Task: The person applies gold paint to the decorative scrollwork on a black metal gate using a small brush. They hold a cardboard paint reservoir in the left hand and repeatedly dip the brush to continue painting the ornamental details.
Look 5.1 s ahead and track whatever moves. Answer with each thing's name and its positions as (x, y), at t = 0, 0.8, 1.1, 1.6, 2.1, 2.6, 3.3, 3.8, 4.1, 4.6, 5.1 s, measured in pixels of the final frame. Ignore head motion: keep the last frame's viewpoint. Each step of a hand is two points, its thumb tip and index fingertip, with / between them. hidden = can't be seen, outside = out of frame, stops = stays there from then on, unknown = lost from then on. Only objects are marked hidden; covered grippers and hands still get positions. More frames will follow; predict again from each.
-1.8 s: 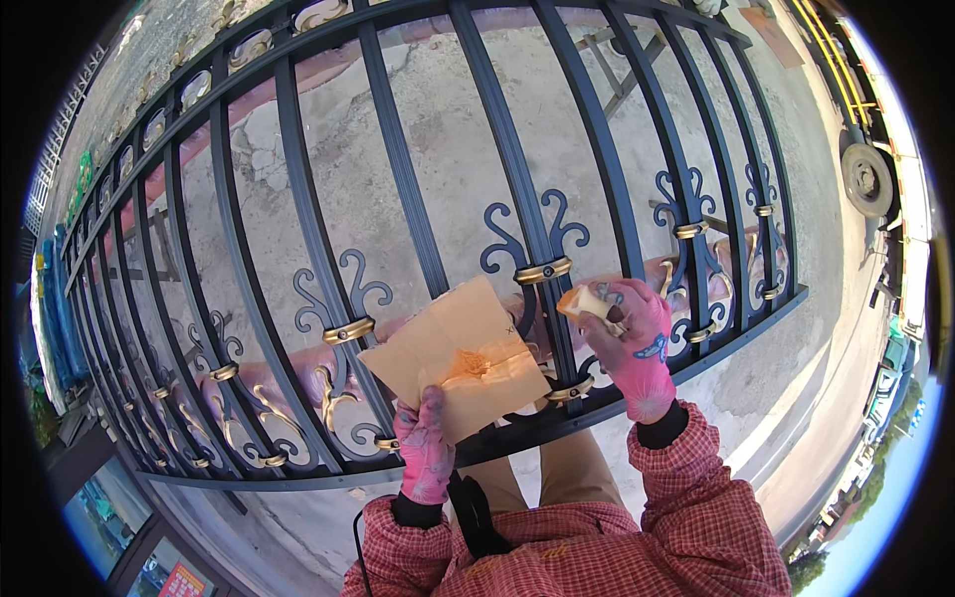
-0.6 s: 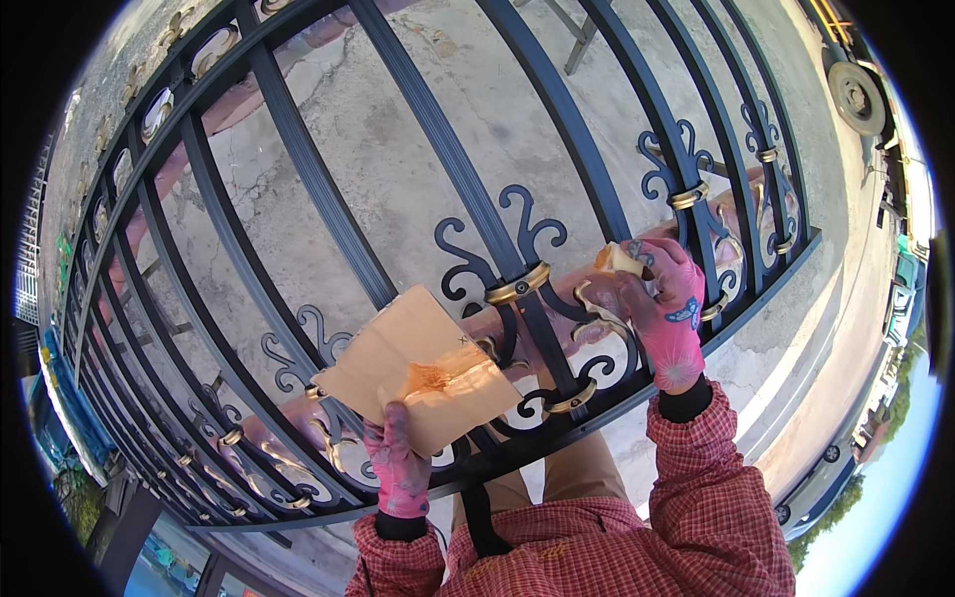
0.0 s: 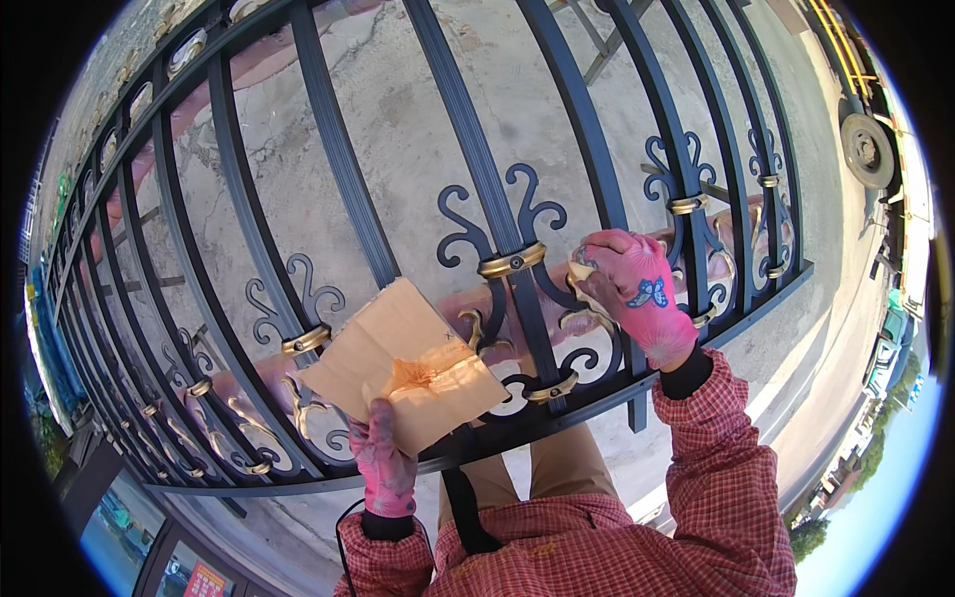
paint-stained cardboard piece: (404, 367) (454, 435) (458, 446) (456, 468) (451, 475) (451, 473) (484, 465) (538, 444) (556, 446) (544, 445) (548, 445)
small paint sponge: (582, 272) (604, 300) (594, 312) (577, 312) (605, 313) (566, 377) (550, 384) (582, 450) (581, 451) (538, 375) (569, 368)
left hand: (375, 408)/(365, 379) (447, 476)/(432, 449) (451, 485)/(438, 461) (449, 503)/(436, 481) (445, 508)/(436, 486) (446, 506)/(434, 484) (479, 492)/(474, 476) (544, 468)/(532, 453) (562, 466)/(553, 454) (550, 470)/(540, 458) (553, 470)/(545, 457)
right hand: (591, 281)/(580, 264) (613, 312)/(601, 294) (607, 320)/(598, 306) (593, 322)/(587, 315) (619, 318)/(608, 317) (589, 381)/(571, 382) (574, 383)/(551, 386) (603, 443)/(577, 456) (601, 446)/(582, 457) (553, 367)/(531, 377) (592, 359)/(571, 376)

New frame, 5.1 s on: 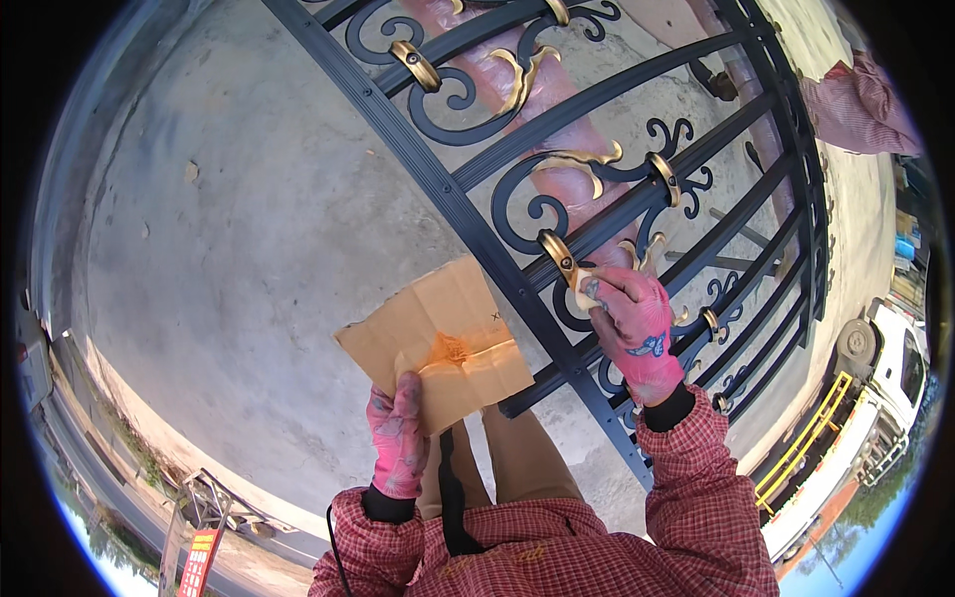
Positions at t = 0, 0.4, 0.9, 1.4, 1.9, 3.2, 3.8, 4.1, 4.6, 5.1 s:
paint-stained cardboard piece: (437, 345) (450, 348) (472, 346) (513, 364) (514, 370) (528, 387) stops
small paint sponge: (585, 290) (592, 293) (600, 301) (572, 399) (666, 322) (682, 319) (665, 327) (648, 340) (665, 337) (655, 335)
left hand: (405, 376)/(407, 357) (418, 383)/(415, 360) (440, 378)/(439, 355) (484, 393)/(487, 373) (481, 401)/(474, 373) (503, 420)/(492, 396) (502, 430)/(493, 408) (502, 429)/(490, 406) stops
right hand: (599, 310)/(591, 290) (599, 303)/(593, 283) (608, 315)/(607, 294) (575, 420)/(581, 399) (669, 335)/(678, 318) (685, 331)/(688, 315) (658, 344)/(666, 333) (646, 350)/(656, 339) (669, 352)/(667, 344) (665, 347)/(664, 337)

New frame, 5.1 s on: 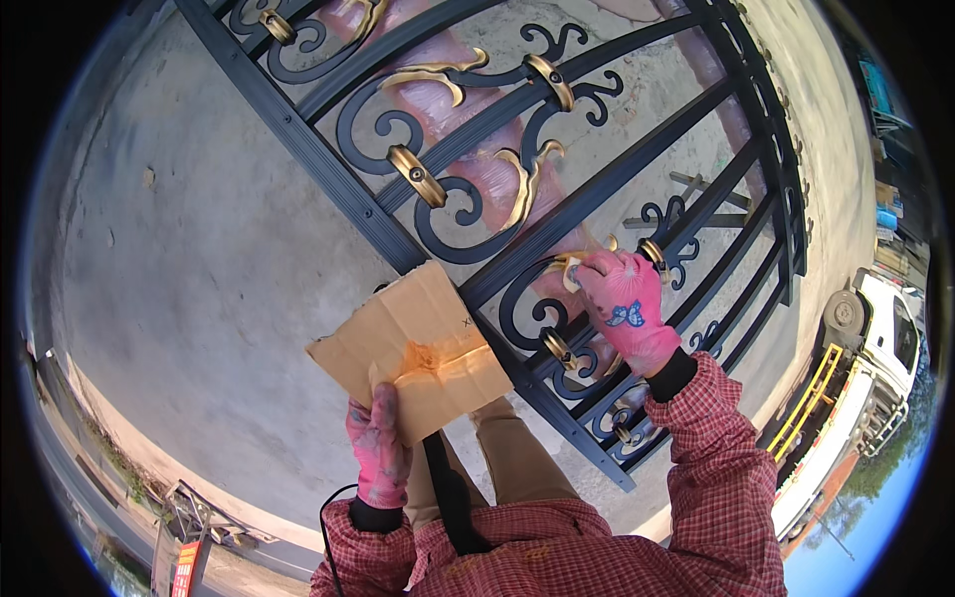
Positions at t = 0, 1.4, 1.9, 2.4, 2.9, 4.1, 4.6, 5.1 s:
paint-stained cardboard piece: (412, 354) hidden (105, 193) (616, 404) (504, 413) (331, 381) (348, 377) (361, 371)
small paint sponge: (573, 275) (814, 451) (783, 451) (771, 489) (633, 482) (648, 250) (641, 260) (664, 285)
right hand: (590, 289)/(585, 276) (813, 478)/(825, 437) (783, 472)/(792, 438) (753, 505)/(794, 475) (626, 505)/(646, 468) (658, 255)/(650, 239) (656, 271)/(646, 257) (669, 295)/(665, 282)

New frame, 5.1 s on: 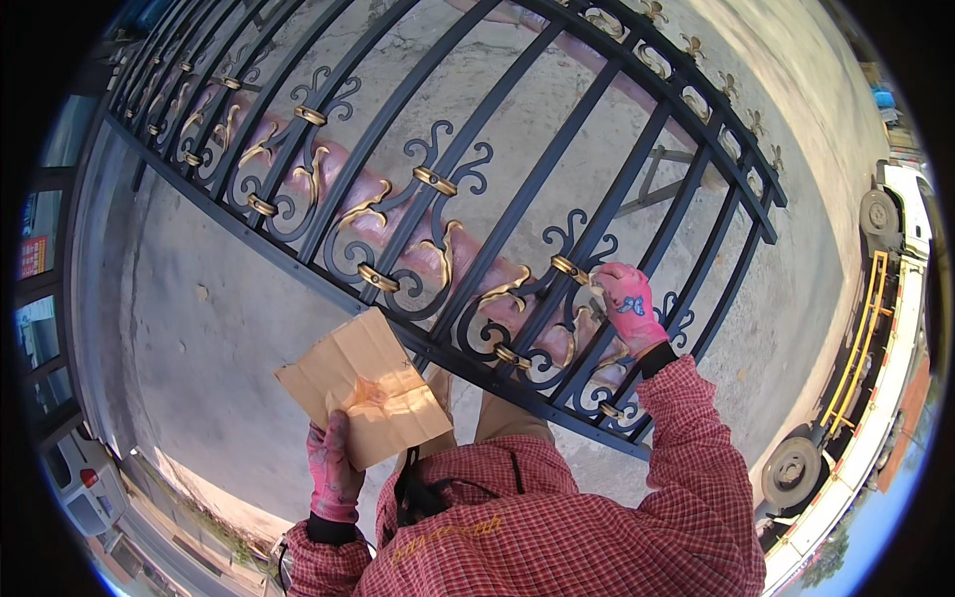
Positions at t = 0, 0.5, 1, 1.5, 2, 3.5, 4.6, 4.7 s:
paint-stained cardboard piece: (366, 388) (374, 383) (374, 380) (384, 376) (387, 373) (452, 383) (432, 382) (429, 383)
small paint sponge: (595, 282) (570, 279) (594, 288) (575, 270) (589, 283) (501, 406) (597, 299) (583, 311)
left hand: (335, 415)/(336, 394) (343, 409)/(346, 390) (343, 404)/(344, 385) (352, 399)/(354, 380) (356, 398)/(355, 380) (422, 401)/(427, 374) (402, 406)/(400, 385) (399, 407)/(398, 388)
right hand: (603, 289)/(595, 279) (581, 288)/(575, 279) (596, 299)/(591, 290) (583, 276)/(579, 266) (594, 291)/(588, 281) (504, 424)/(510, 399) (598, 312)/(596, 296) (588, 319)/(586, 302)

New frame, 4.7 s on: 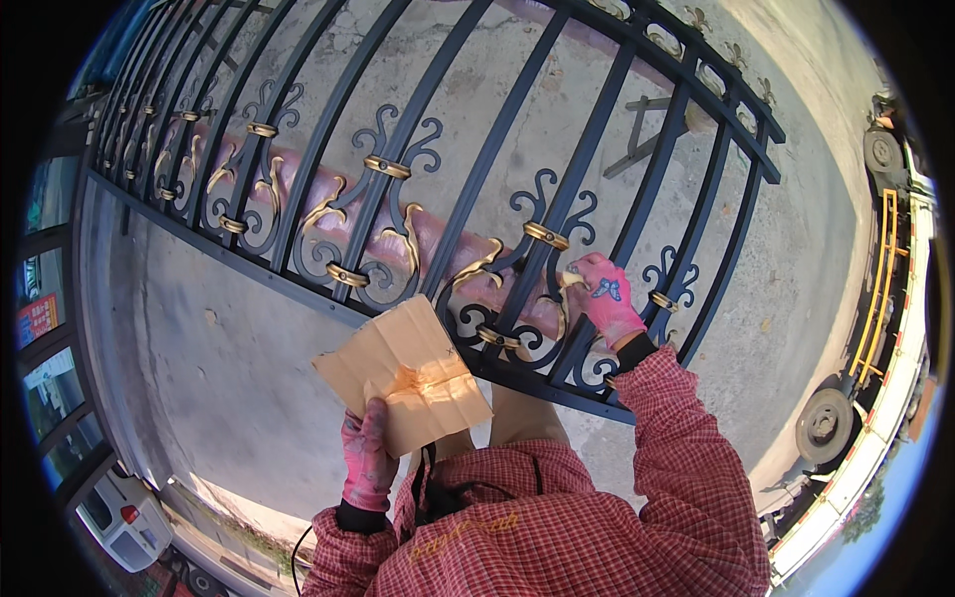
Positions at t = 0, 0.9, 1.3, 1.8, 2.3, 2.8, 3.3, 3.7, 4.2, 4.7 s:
paint-stained cardboard piece: (404, 376) (417, 410) (406, 439) (410, 458) (445, 463) (460, 459) (461, 456) (453, 458) (439, 459) (436, 455)
small paint sponge: (571, 279) (578, 290) (547, 305) (563, 318) (566, 317) (577, 302) (575, 280) (581, 280) (519, 337) (496, 319)
left hand: (373, 404)/(376, 384) (394, 440)/(391, 419) (384, 468)/(384, 446) (393, 485)/(392, 466) (431, 493)/(427, 472) (446, 490)/(438, 469) (447, 485)/(441, 466) (438, 488)/(436, 467) (428, 487)/(428, 466) (425, 480)/(425, 461)
right hand: (579, 287)/(574, 269) (587, 305)/(586, 285) (560, 311)/(555, 299) (578, 313)/(570, 303) (578, 321)/(567, 310) (589, 304)/(579, 298) (589, 288)/(581, 275) (590, 286)/(583, 272) (531, 338)/(522, 334) (509, 321)/(493, 314)

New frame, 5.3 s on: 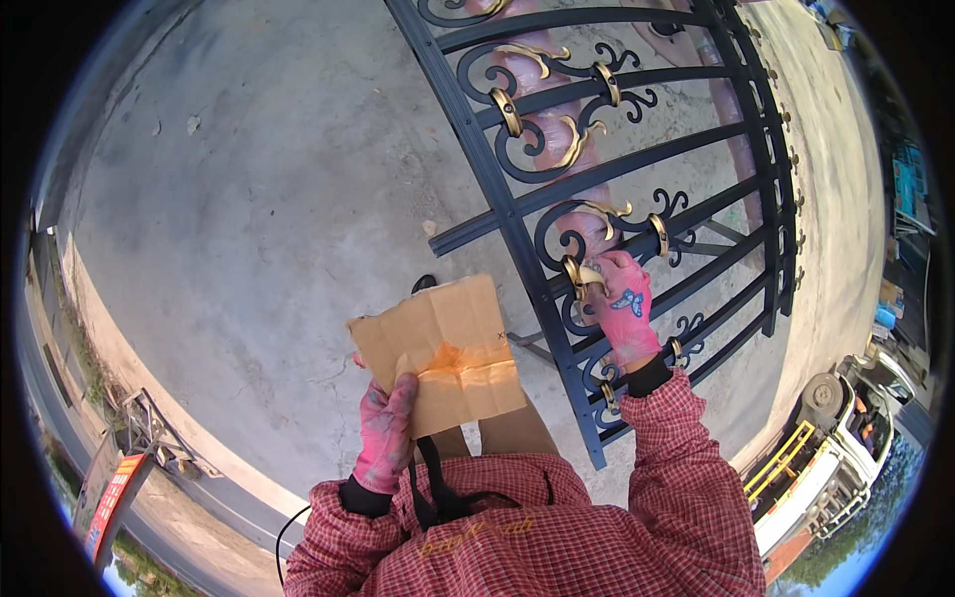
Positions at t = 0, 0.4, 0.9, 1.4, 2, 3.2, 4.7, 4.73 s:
paint-stained cardboard piece: (442, 355) (454, 334) (465, 331) (447, 342) (466, 343) (472, 343) (553, 383) (550, 383)
small paint sponge: (588, 275) (572, 316) (543, 357) (584, 312) (588, 308) (570, 302) (673, 347) (672, 351)
left hand: (404, 381)/(412, 358) (421, 358)/(428, 340) (433, 351)/(440, 333) (414, 361)/(414, 339) (433, 363)/(433, 343) (441, 361)/(441, 347) (531, 400)/(526, 381) (528, 400)/(523, 381)
right hand: (597, 285)/(591, 264) (583, 331)/(585, 304) (550, 375)/(547, 354) (589, 324)/(590, 307) (594, 316)/(592, 299) (573, 324)/(577, 305) (679, 353)/(677, 343) (679, 357)/(677, 347)

